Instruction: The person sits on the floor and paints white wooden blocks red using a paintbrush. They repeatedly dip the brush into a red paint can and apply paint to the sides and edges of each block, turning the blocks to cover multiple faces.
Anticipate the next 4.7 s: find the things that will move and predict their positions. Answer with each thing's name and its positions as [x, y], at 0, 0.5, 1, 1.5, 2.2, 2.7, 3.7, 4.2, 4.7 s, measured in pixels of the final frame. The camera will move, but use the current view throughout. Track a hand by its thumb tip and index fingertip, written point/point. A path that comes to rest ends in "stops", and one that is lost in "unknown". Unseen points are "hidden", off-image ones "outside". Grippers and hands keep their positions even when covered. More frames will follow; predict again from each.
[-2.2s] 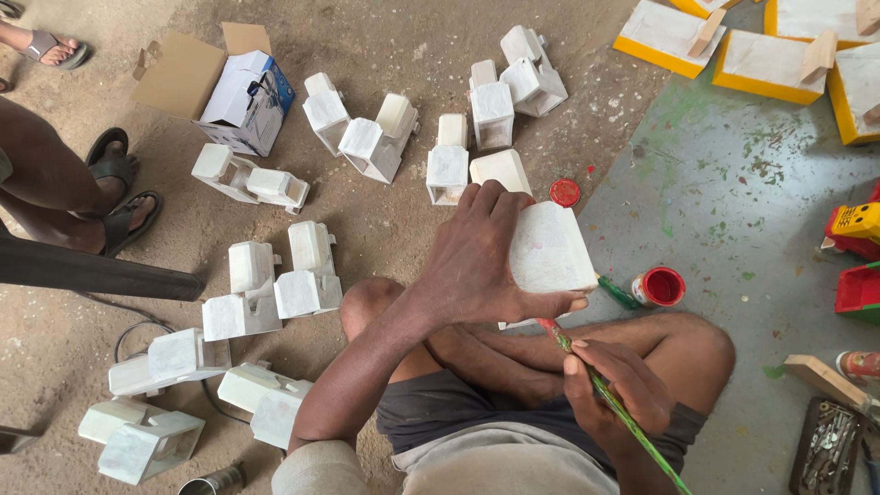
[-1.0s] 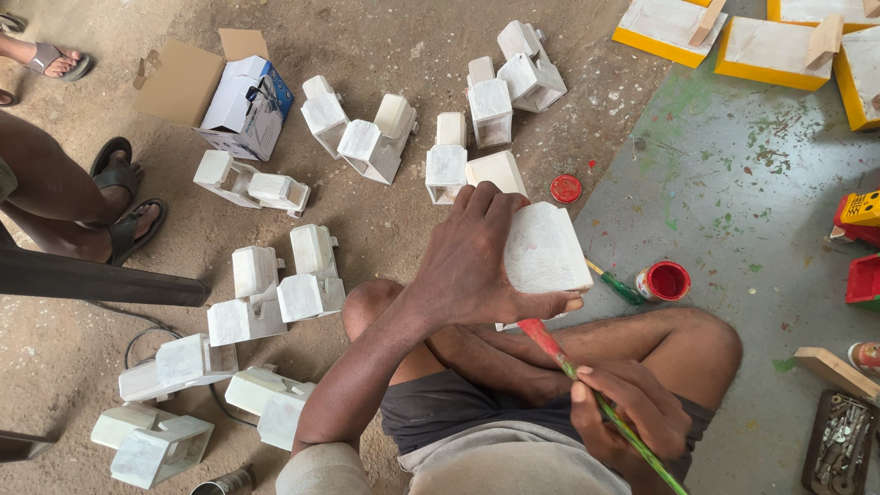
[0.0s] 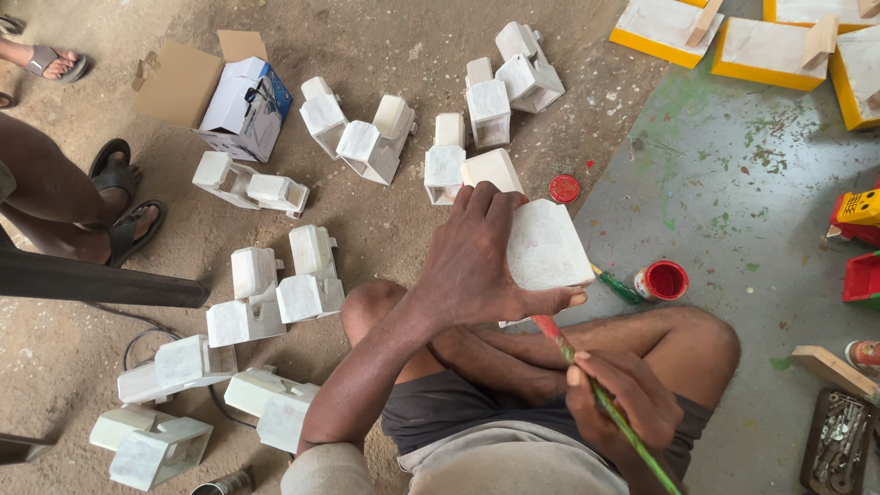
white wooden toy truck: [532, 238] [532, 241] [535, 240] [535, 241] [530, 238] [528, 240] [518, 234] stops
long green paintbrush with red tip: [609, 406] [605, 408] [604, 405] [602, 404] [605, 408] [598, 408] [653, 402] [740, 321] [713, 302]
left hand: [571, 303]/[518, 205] [574, 305]/[516, 205] [575, 304]/[517, 208] [573, 303]/[517, 208] [571, 299]/[512, 203] [569, 302]/[508, 207] [557, 286]/[501, 201] [546, 291]/[496, 204] [545, 291]/[499, 205]
right hand: [582, 369]/[590, 360] [583, 371]/[591, 361] [575, 357]/[586, 349] [574, 362]/[584, 352] [586, 372]/[594, 362] [577, 373]/[585, 363] [645, 385]/[655, 380] [718, 292]/[725, 292] [680, 276]/[689, 276]

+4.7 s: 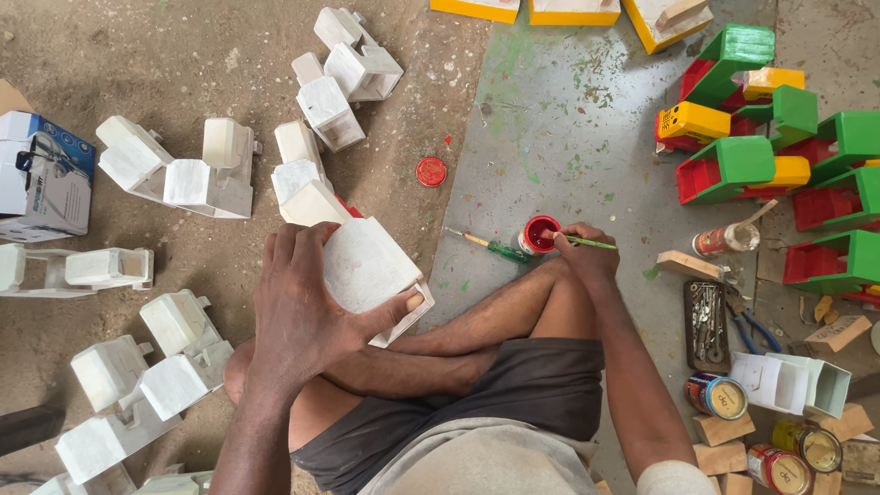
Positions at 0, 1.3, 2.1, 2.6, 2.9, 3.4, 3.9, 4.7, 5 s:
white wooden toy truck: [362, 260] [366, 261] [380, 262] stops
long green paintbrush with red tip: [580, 241] [651, 267] [495, 401] [498, 391] [498, 393] [495, 394] [489, 398] stops
left hand: [410, 303]/[335, 228] [414, 297]/[342, 223] [437, 302]/[348, 236] stops
right hand: [548, 226]/[556, 223] [616, 246]/[620, 241] [473, 375]/[477, 362] [476, 362]/[482, 352] [478, 368]/[484, 358] [469, 363]/[474, 352] [462, 368]/[469, 356] stops

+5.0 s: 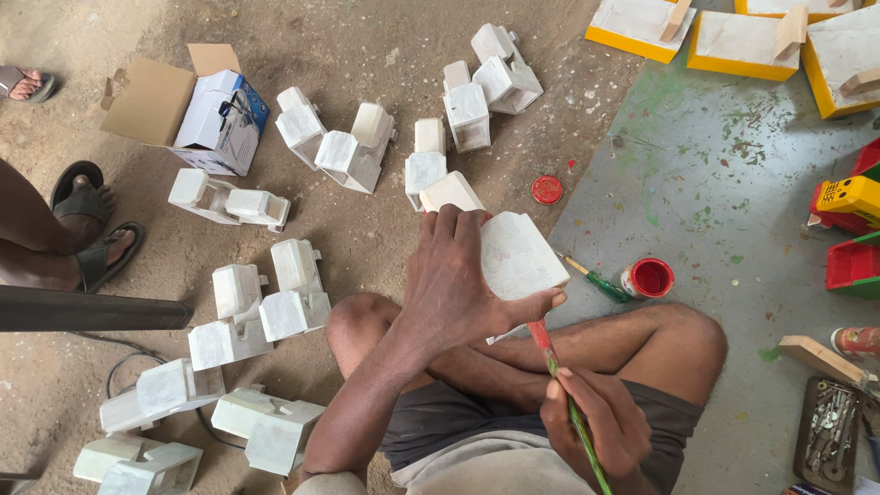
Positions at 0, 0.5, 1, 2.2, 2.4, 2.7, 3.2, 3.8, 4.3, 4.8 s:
white wooden toy truck: [509, 253] [507, 254] [507, 254] [505, 255] [505, 255] [504, 257] [502, 257] [504, 256] [502, 260] [492, 272]
left hand: [555, 302]/[484, 223] [553, 301]/[483, 222] [554, 301]/[484, 222] [551, 303]/[481, 225] [551, 302]/[481, 224] [550, 303]/[480, 225] [547, 302]/[479, 227] [550, 301]/[480, 224] [546, 302]/[478, 223] [524, 301]/[464, 225]
right hand: [556, 376]/[567, 367] [554, 381]/[563, 372] [547, 364]/[560, 353] [551, 374]/[564, 363] [555, 381]/[568, 370] [558, 393]/[571, 382] [554, 389]/[566, 379] [549, 371]/[562, 360] [554, 401]/[567, 389] [554, 410]/[566, 396]

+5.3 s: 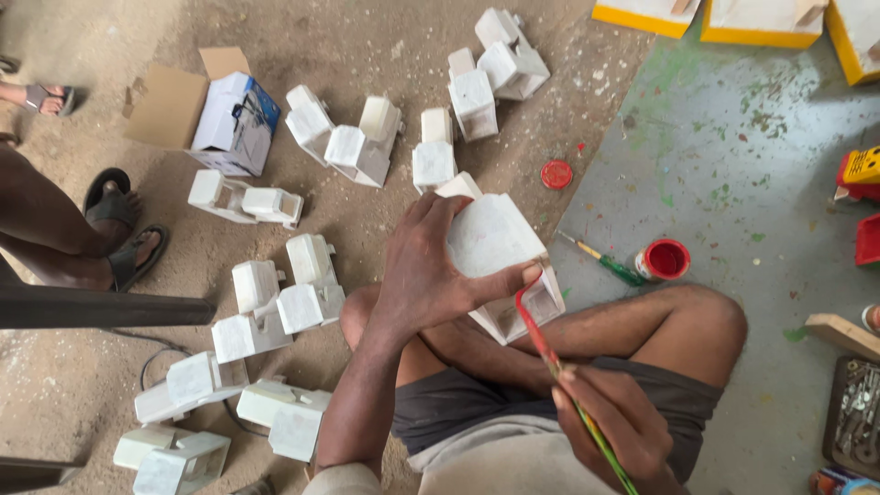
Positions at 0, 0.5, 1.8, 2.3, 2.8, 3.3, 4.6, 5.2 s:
white wooden toy truck: [498, 253] [498, 257] [496, 282] [502, 279] [483, 271] [465, 256] [464, 245] [484, 239]
long green paintbrush with red tip: [577, 403] [587, 399] [629, 406] [597, 435] [702, 410] [742, 291] [759, 291] [727, 368]
left hand: [531, 281]/[468, 208] [533, 285]/[468, 210] [529, 317]/[465, 227] [538, 315]/[469, 223] [512, 288]/[452, 210] [492, 280]/[446, 211] [492, 275]/[446, 208] [515, 263]/[458, 191]
right hand: [562, 389]/[573, 377] [574, 391]/[586, 381] [601, 401]/[604, 380] [579, 422]/[588, 408] [687, 397]/[690, 383] [709, 265]/[716, 261] [723, 271]/[730, 269] [713, 372]/[709, 352]

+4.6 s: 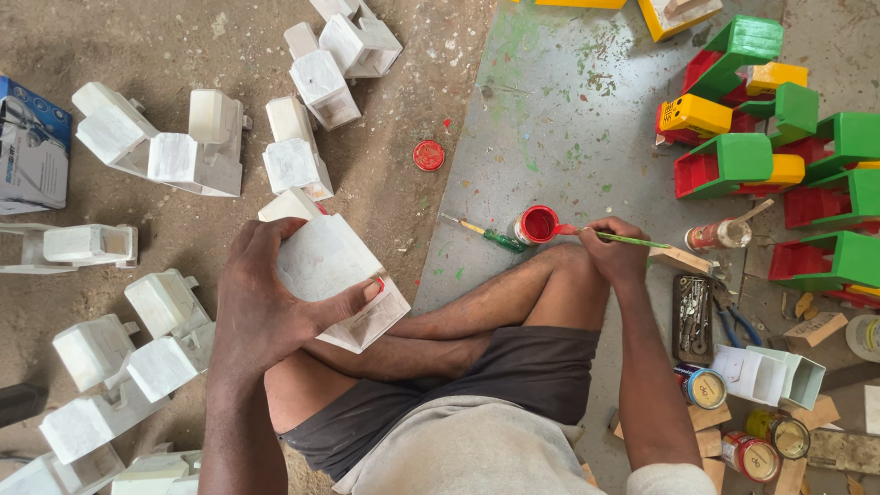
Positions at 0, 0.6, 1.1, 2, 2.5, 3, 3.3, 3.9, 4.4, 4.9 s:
white wooden toy truck: [333, 267] [352, 259] [345, 283] [349, 285] [346, 287] [346, 286] [344, 292] [352, 290] [356, 287] [360, 285]
long green paintbrush with red tip: [612, 237] [597, 320] [521, 327] [523, 336] [539, 340] [516, 336] [525, 340] [546, 359] [538, 381] [539, 385]
left hand: [371, 292]/[302, 227] [390, 280]/[310, 208] [395, 327]/[311, 232] [400, 330]/[315, 232] [398, 324]/[312, 233] [393, 331]/[311, 235] [395, 333]/[311, 238] [400, 335]/[322, 240] [409, 333]/[327, 237] [408, 330]/[330, 240]
right hand: [583, 225]/[588, 222] [587, 326]/[582, 309] [493, 336]/[492, 317] [490, 343]/[491, 325] [494, 339]/[497, 321] [487, 342]/[487, 323] [491, 347]/[491, 329] [486, 356]/[489, 336] [467, 373]/[469, 354] [466, 373]/[465, 355]

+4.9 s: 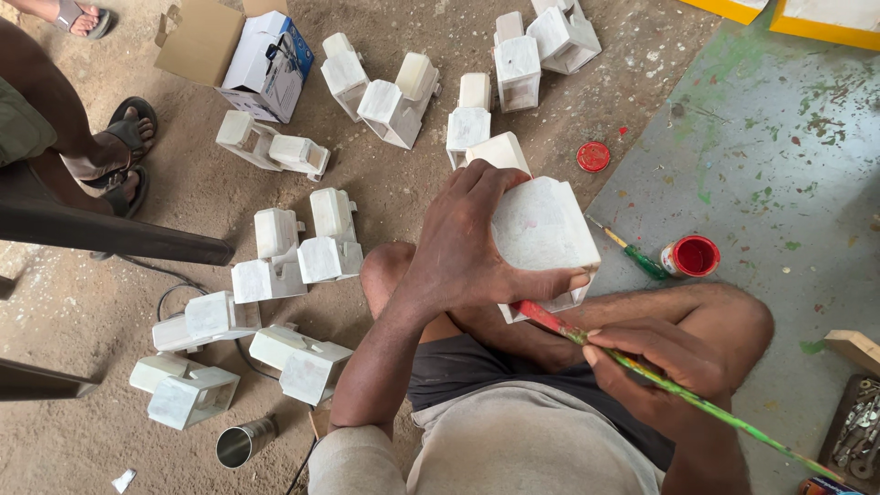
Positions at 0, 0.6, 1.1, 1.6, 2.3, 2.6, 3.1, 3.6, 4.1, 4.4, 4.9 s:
white wooden toy truck: [535, 228] [536, 231] [530, 225] [526, 222] [526, 221] [528, 219] [523, 214] [514, 217] stops
long green paintbrush with red tip: [674, 388] [671, 389] [623, 387] [635, 382] [630, 384] [622, 385] [675, 395] [789, 312] [744, 282] [758, 284] [781, 301]
left hand: [565, 281]/[521, 183] [567, 279]/[521, 183] [567, 265]/[509, 176] [562, 258]/[502, 175] [561, 250]/[502, 170] [565, 247]/[504, 169] [556, 236]/[498, 164] [546, 237]/[494, 175] [545, 244]/[496, 181] stops
right hand: [595, 350]/[602, 332] [601, 359]/[609, 339] [574, 359]/[586, 344] [606, 354]/[621, 343] [587, 348]/[601, 335] [582, 344]/[598, 331] [654, 369]/[668, 364] [759, 282]/[766, 278] [711, 262]/[717, 258] [727, 261]/[731, 258] [750, 280]/[756, 278]

